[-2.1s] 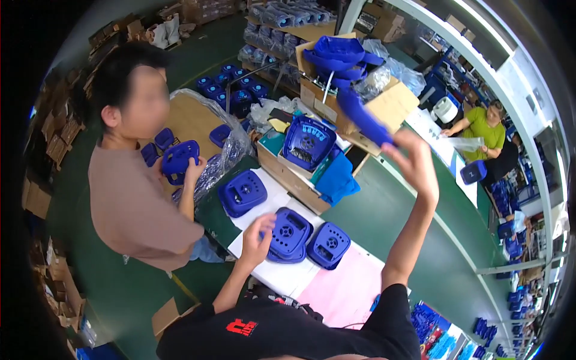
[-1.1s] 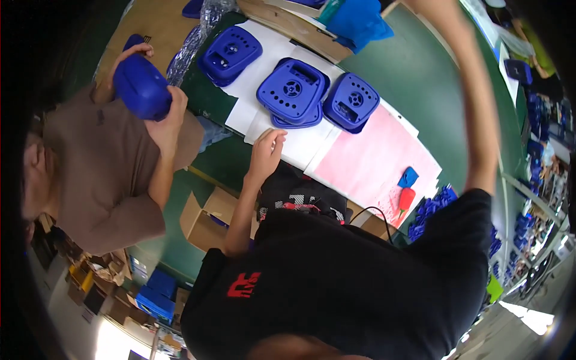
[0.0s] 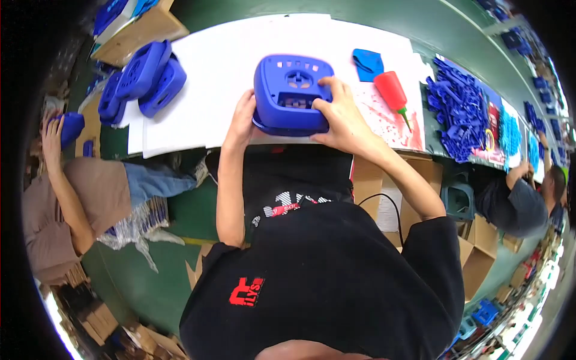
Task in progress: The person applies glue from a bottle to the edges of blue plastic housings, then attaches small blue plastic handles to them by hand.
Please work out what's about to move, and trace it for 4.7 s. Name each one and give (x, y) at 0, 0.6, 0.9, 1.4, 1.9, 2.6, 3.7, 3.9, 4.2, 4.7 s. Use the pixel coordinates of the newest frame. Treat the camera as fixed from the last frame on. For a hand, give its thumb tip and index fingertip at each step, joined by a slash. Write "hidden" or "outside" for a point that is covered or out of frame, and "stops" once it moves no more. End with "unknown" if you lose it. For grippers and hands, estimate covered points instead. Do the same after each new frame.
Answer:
red glue bottle with green nozzle: (392, 94) (392, 94) (392, 97) (452, 81) (362, 92) (377, 98) (392, 93) stops
blue plastic housing: (288, 121) (312, 127) (308, 130) (311, 129) (308, 127) (305, 124) (309, 126) (308, 124) (304, 123) (295, 122)
blue plastic housing: (294, 88) (320, 47) (311, 47) stops
small blue plastic handle: hidden hidden hidden hidden hidden hidden hidden (436, 90) (450, 80) (345, 82)
left hand: (256, 95)/(266, 90) (278, 129)/(278, 114) (278, 116)/(269, 106) (288, 102)/(288, 95) (289, 104)/(288, 93) (288, 104)/(287, 94) (282, 105)/(281, 101) (283, 104)/(282, 97) (287, 103)/(287, 97) (288, 102)/(288, 92)
right hand: (320, 130)/(317, 105) (337, 25)/(338, 18) (378, 74)/(399, 64) (439, 82)/(431, 59) (347, 88)/(359, 79) (359, 90)/(374, 86) (422, 90)/(429, 89) (435, 92)/(444, 87) (450, 76)/(457, 78) (346, 71)/(332, 72)

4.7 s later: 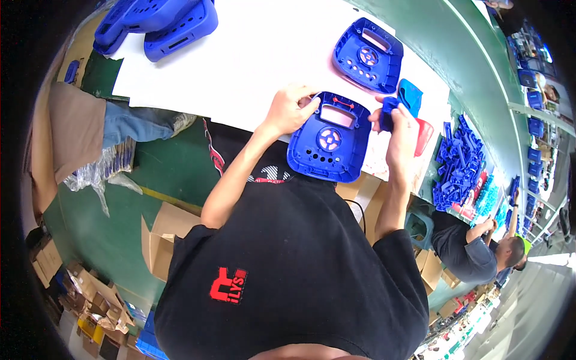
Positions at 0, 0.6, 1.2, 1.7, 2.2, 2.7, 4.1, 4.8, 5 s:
red glue bottle with green nozzle: (423, 137) (423, 137) (423, 137) (423, 137) (423, 137) (445, 144) (409, 131) (418, 134) (410, 142)
blue plastic housing: (329, 138) (326, 138) (334, 139) (385, 52) (444, 43) stops
blue plastic housing: (368, 56) (368, 56) (368, 56) (368, 56) (338, 111) (342, 139) stops
small blue plastic handle: (388, 113) (331, 97) (333, 99) (413, 65) hidden hidden hidden hidden hidden
left hand: (317, 100)/(322, 90) (319, 100)/(325, 88) (316, 99)/(322, 92) (328, 51)/(335, 39) (312, 79)/(297, 61) (322, 106)/(323, 95) (321, 106)/(320, 100) (313, 103)/(316, 93) (313, 103)/(316, 93)
right hand: (396, 105)/(380, 95) (337, 108)/(338, 95) (348, 120)/(340, 96) (406, 60)/(411, 59) (429, 110)/(438, 129) (444, 147)/(441, 124) (397, 118)/(415, 121) (422, 122)/(418, 127) (448, 127)/(452, 132)

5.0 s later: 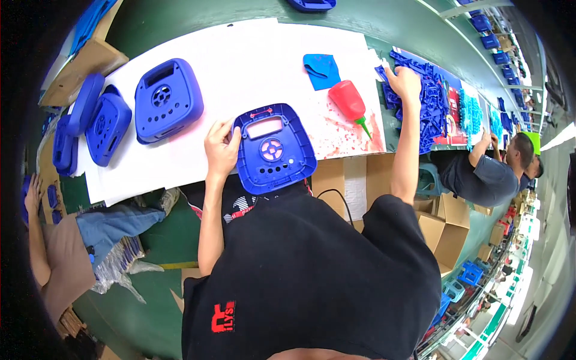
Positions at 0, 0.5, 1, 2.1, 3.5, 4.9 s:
blue plastic housing: (273, 148) (260, 151) (252, 156) (262, 49) outside outside
blue plastic housing: (167, 97) (167, 97) (167, 97) (172, 93) (185, 118) (191, 119)
small blue plastic handle: (387, 71) (357, 61) (272, 88) (302, 35) hidden hidden
left hand: (237, 129)/(235, 118) (242, 127)/(241, 116) (245, 127)/(244, 116) (176, 98)/(172, 90) (214, 102)/(193, 88) (229, 107)/(206, 104)
right hand: (383, 70)/(392, 73) (361, 50)/(341, 58) (278, 95)/(270, 82) (288, 41)/(295, 38) (409, 63)/(409, 64) (376, 104)/(374, 88)

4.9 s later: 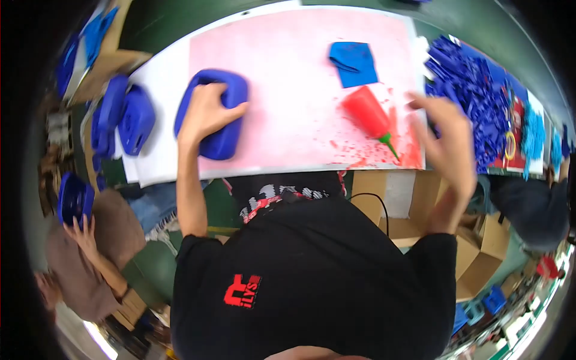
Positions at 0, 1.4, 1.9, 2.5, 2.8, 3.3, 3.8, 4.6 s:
red glue bottle with green nozzle: (367, 113) (367, 113) (371, 98) (315, 98) (311, 99) (339, 104) (352, 102) (372, 93)
blue plastic housing: (212, 113) (271, 138) (294, 149) stops
left hand: (244, 106)/(222, 102) (235, 130)/(237, 113) (263, 131)/(260, 112) (263, 130)/(260, 111) (264, 130)/(261, 111) (262, 132)/(258, 115) (264, 133)/(262, 112) (255, 131)/(256, 118)
right hand: (412, 115)/(412, 93) (324, 30)/(346, 18) (368, 82)/(390, 78) (379, 85)/(327, 65) (368, 85)/(319, 68) (391, 102)/(347, 76) (401, 114)/(358, 76) (420, 74)/(429, 71)

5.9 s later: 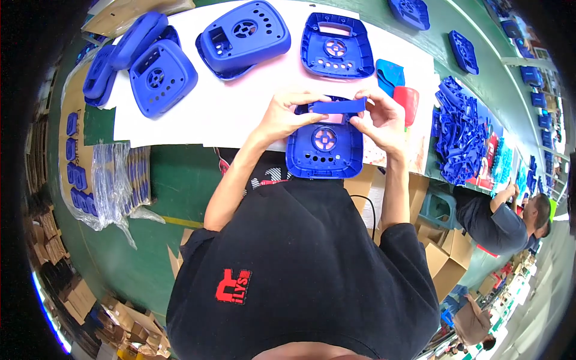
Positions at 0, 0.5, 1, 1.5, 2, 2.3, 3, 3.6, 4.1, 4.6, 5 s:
red glue bottle with green nozzle: (407, 105) (407, 105) (407, 105) (407, 105) (407, 105) (407, 105) (435, 93) (377, 103) (379, 113) (384, 114) (413, 106)
blue plastic housing: (324, 139) (323, 138) (322, 140) (318, 138) (392, 15) (426, 16) stops
blue plastic housing: (337, 47) (337, 47) (337, 47) (337, 47) (334, 49) (328, 84) (327, 120) (321, 129) stops
small blue plastic handle: (338, 106) (337, 96) (319, 101) (319, 100) (410, 33) hidden hidden hidden hidden hidden hidden
left hand: (323, 116)/(326, 104) (304, 105)/(306, 91) (302, 111)/(306, 98) (304, 108)/(306, 95) (303, 82)/(307, 61) (295, 116)/(300, 104) (295, 98)/(296, 82) (297, 106)/(298, 88) (295, 106)/(296, 87) (296, 106)/(295, 91) (290, 105)/(292, 90)
right hand: (350, 117)/(353, 93) (338, 106)/(342, 87) (328, 110)/(326, 96) (334, 114)/(329, 96) (400, 30)/(407, 35) (392, 44)/(412, 43) (442, 90)/(423, 81) (386, 100)/(388, 90) (377, 106)/(387, 102) (375, 105)/(392, 104) (422, 94)/(407, 94)

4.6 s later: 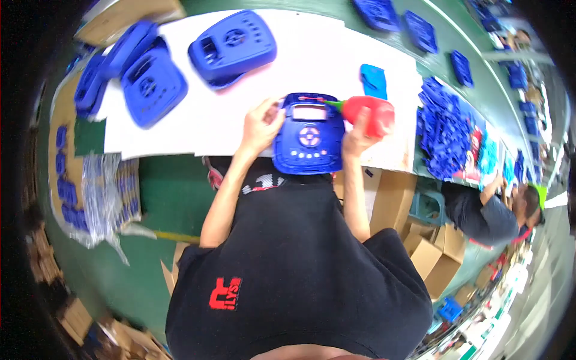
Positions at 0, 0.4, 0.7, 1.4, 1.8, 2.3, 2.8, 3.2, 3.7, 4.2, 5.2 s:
red glue bottle with green nozzle: (367, 115) (394, 105) (394, 110) (394, 110) (394, 110) (394, 110) (394, 110) (394, 110) (394, 110) (394, 110) (394, 95)
blue plastic housing: (310, 134) (309, 136) (307, 137) (308, 136) (306, 136) (310, 135) (307, 131) (346, 54) outside stops
blue plastic housing: (234, 43) (234, 43) (234, 43) (234, 43) (234, 43) (234, 43) (234, 43) (234, 43) (257, 69) (218, 110) (238, 118)
blue plastic housing: (220, 79) (220, 79) (220, 79) (220, 79) (220, 79) (220, 79) (220, 79) (220, 79) (274, 105) (321, 122) (318, 125)
small blue plastic handle: hidden hidden (427, 87) (393, 68) (306, 89) (316, 101) (313, 103) (376, 54) hidden hidden hidden
left hand: (282, 113)/(281, 99) (276, 112)/(278, 97) (276, 111)/(278, 97) (284, 109)/(278, 88) (299, 101)/(300, 87) (299, 109)/(304, 100) (295, 109)/(302, 100) (218, 82)/(216, 59) (261, 108)/(230, 82) (215, 78)/(218, 69) (287, 121)/(273, 122)
right hand: (359, 107)/(374, 105) (403, 93)/(389, 95) (424, 85)/(427, 88) (401, 53)/(402, 51) (321, 83)/(324, 73) (328, 109)/(332, 96) (324, 113)/(329, 102) (367, 65)/(374, 66) (286, 86)/(287, 84) (348, 113)/(350, 111) (403, 104)/(396, 86)

